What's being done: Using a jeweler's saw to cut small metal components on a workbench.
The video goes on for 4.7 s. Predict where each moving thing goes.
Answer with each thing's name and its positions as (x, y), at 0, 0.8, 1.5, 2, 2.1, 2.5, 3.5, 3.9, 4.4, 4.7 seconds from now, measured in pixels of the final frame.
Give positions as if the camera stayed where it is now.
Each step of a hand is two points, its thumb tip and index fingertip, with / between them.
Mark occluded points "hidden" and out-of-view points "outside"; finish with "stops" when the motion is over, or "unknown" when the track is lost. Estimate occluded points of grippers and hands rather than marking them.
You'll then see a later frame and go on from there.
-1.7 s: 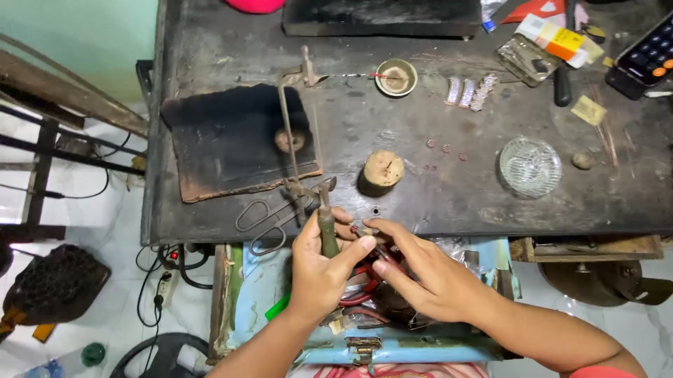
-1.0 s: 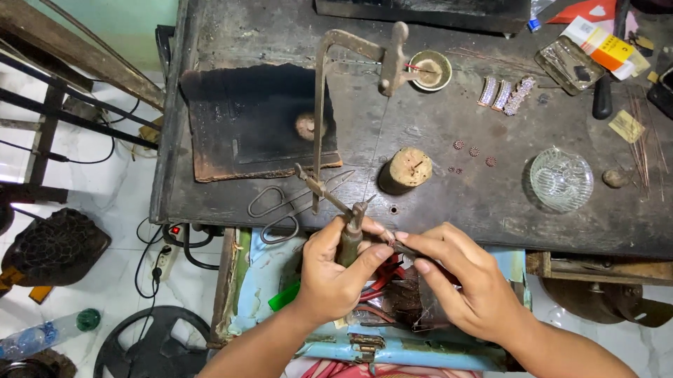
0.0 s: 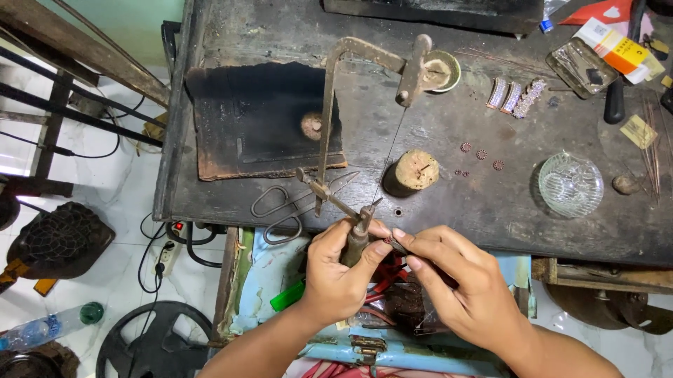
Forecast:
jeweler's saw: (326, 126) (422, 181) (465, 185) (466, 180) (466, 179) (466, 184) (462, 194) (463, 192) (452, 208) (452, 197)
red-handled pliers: (416, 257) (443, 177) (438, 173) (436, 174) (435, 175) (435, 174) (439, 178) (438, 176) stops
small round copper component: (388, 239) (424, 163) stops
left hand: (385, 240)/(385, 234) (372, 279)/(377, 233) (397, 266)/(402, 222) (396, 260)/(403, 219) (394, 260)/(402, 218) (396, 268)/(402, 222) (387, 268)/(397, 233) (389, 268)/(395, 230) (379, 282)/(389, 245) (381, 270)/(390, 233)
right hand: (413, 262)/(397, 236) (441, 178)/(435, 172) (445, 181)/(437, 172) (446, 183)/(435, 172) (445, 184)/(435, 172) (444, 180)/(437, 173) (442, 179)/(434, 173) (440, 178)/(436, 168) stops

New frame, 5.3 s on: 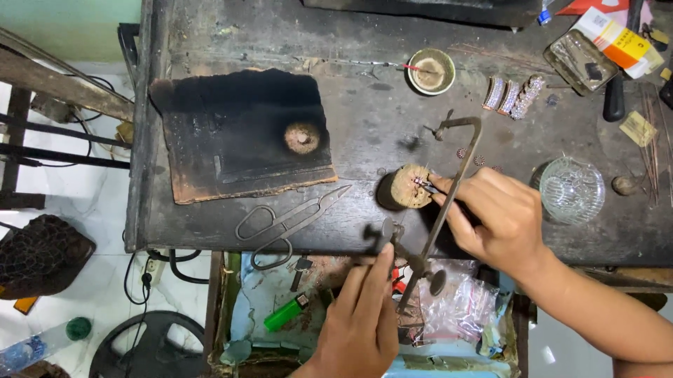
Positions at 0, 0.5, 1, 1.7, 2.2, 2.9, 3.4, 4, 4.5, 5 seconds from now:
jeweler's saw: (447, 205) (457, 229) (422, 206) (359, 203) (364, 185) (358, 197) (358, 194) (304, 184) (332, 138) (367, 169)
red-handled pliers: (436, 192) (437, 190) (438, 192) (439, 192) (437, 191) (437, 192) (438, 192) (440, 189) (477, 254) (438, 195)
small round copper component: (417, 181) (418, 180) (418, 180) (418, 179) (418, 179) (418, 180) (418, 179) (421, 178) (455, 240) (421, 180)
left hand: (390, 293)/(391, 251) (379, 309)/(387, 271) (383, 298)/(387, 256) (376, 301)/(370, 266) (378, 290)/(378, 251) (373, 302)/(373, 270) (372, 298)/(369, 265) (352, 295)/(350, 269) (365, 311)/(368, 249) (381, 284)/(376, 239)
right hand: (439, 193)/(437, 184) (442, 198)/(439, 185) (438, 194)/(441, 188) (437, 195)/(441, 188) (435, 193)/(441, 188) (437, 194)/(441, 188) (436, 193)/(441, 188) (442, 191)/(445, 183) (483, 249)/(479, 237) (440, 196)/(434, 182)

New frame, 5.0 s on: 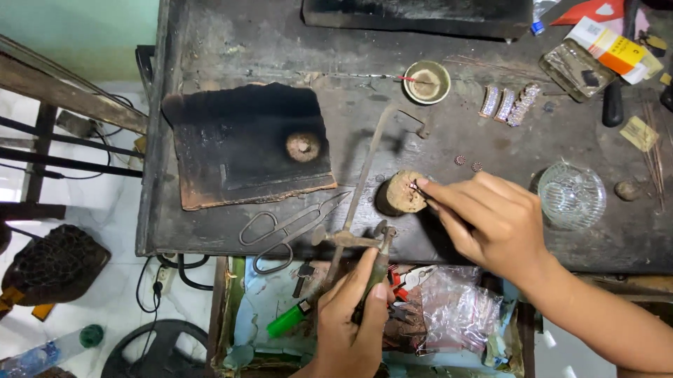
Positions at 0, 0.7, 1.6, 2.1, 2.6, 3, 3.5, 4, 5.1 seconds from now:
jeweler's saw: (363, 176) (376, 172) (357, 202) (267, 177) (290, 175) (310, 183) (308, 172) (309, 163) (470, 195)
red-handled pliers: (431, 200) (427, 198) (429, 197) (467, 204) (433, 296) (426, 295) (422, 298) (433, 278) (432, 199)
small round copper component: (414, 186) (412, 186) (412, 184) (441, 186) (377, 282) (386, 283) (384, 283) (394, 266) (416, 186)
left hand: (377, 287)/(373, 244) (384, 282)/(378, 244) (373, 305)/(368, 272) (353, 303)/(324, 264) (382, 289)/(364, 271) (381, 287)/(373, 274) (381, 286)/(369, 273) (376, 281)/(368, 272) (398, 296)/(397, 250)
right hand: (434, 201)/(427, 187) (433, 200)/(430, 193) (433, 196)/(425, 187) (460, 201)/(455, 187) (414, 302)/(404, 282) (405, 301)/(396, 282) (401, 303)/(393, 281) (416, 280)/(407, 261) (433, 204)/(429, 192)

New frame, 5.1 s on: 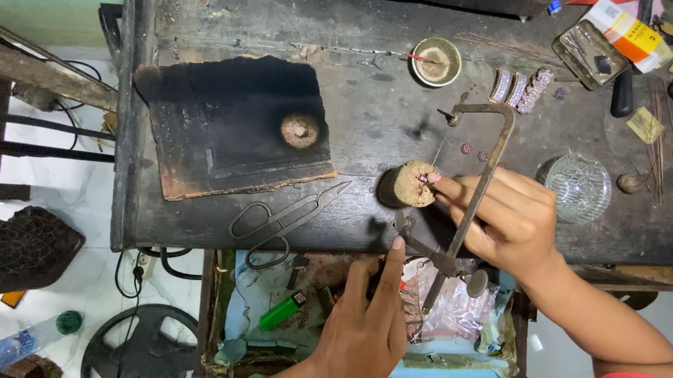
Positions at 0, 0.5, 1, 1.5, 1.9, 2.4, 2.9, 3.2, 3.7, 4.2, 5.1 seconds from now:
jeweler's saw: (481, 189) (475, 189) (476, 192) (475, 191) (463, 219) (472, 207) (457, 220) (446, 221) (454, 201) (449, 219) (453, 199)
left hand: (400, 293)/(401, 247) (398, 297)/(397, 244) (393, 296)/(395, 245) (393, 293)/(396, 245) (386, 313)/(384, 266) (389, 300)/(391, 252) (384, 316)/(383, 268) (382, 317)/(381, 268) (391, 299)/(391, 249) (384, 311)/(382, 267) (388, 302)/(391, 253)
right hand: (442, 198)/(438, 185) (443, 199)/(439, 189) (443, 199)/(438, 187) (439, 202)/(435, 184) (442, 195)/(440, 179) (442, 196)/(444, 179) (441, 194)/(446, 186) (437, 193)/(443, 183) (438, 191)/(443, 181) (439, 194)/(440, 181) (442, 190)/(439, 168)

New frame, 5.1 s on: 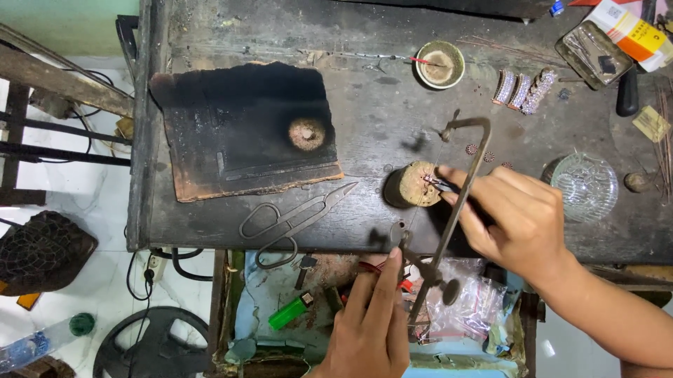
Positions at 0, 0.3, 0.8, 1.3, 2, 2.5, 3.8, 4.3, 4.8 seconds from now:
jeweler's saw: (461, 200) (431, 203) (459, 201) (469, 199) (397, 203) (382, 177) (368, 183) (370, 181) (365, 189)
left hand: (398, 301)/(400, 253) (397, 298)/(394, 257) (398, 297)/(395, 256) (401, 298)/(400, 253) (387, 307)/(381, 268) (392, 297)/(382, 255) (381, 294)/(381, 256) (382, 301)/(377, 260) (377, 304)/(375, 264)
right hand: (450, 190)/(447, 169) (448, 192)/(447, 182) (452, 193)/(446, 182) (447, 195)/(445, 185) (447, 193)/(448, 181) stops

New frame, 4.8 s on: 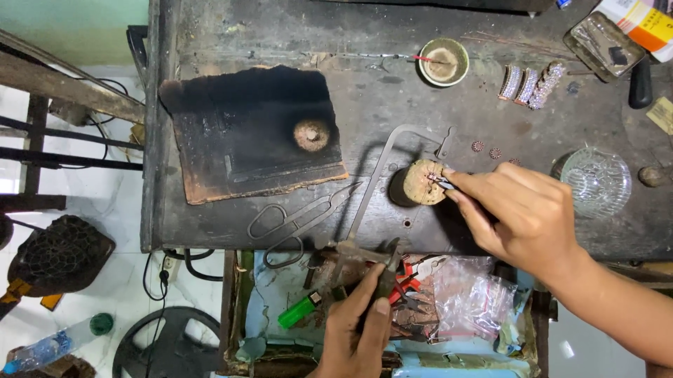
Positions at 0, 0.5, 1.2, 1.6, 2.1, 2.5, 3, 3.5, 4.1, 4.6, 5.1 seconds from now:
jeweler's saw: (370, 189) (271, 127) (283, 118) (272, 115) (306, 121) (440, 207) (489, 186) (480, 183) (491, 176) (488, 187) (482, 199)
red-handled pliers: (451, 187) (482, 223) (468, 303) (447, 290) (461, 268) (476, 191) (450, 190) stops
small round copper component: (432, 176) (430, 216) (426, 286) (415, 275) (422, 254) (446, 173) (434, 178) stops
left hand: (385, 303)/(383, 264) (390, 285)/(372, 254) (422, 291)/(387, 258) (410, 280)/(368, 234) (404, 275)/(364, 221) (389, 309)/(382, 268) (415, 287)/(413, 245) (411, 292)/(414, 245) (415, 291)/(414, 241) (412, 287)/(412, 243) (401, 296)/(408, 252)
right hand: (452, 190)/(454, 181) (481, 225)/(477, 206) (447, 312)/(444, 282) (440, 298)/(426, 272) (445, 274)/(439, 244) (466, 184)/(461, 175) (455, 195)/(450, 184) (453, 192)/(450, 186) (459, 193)/(447, 186) stops

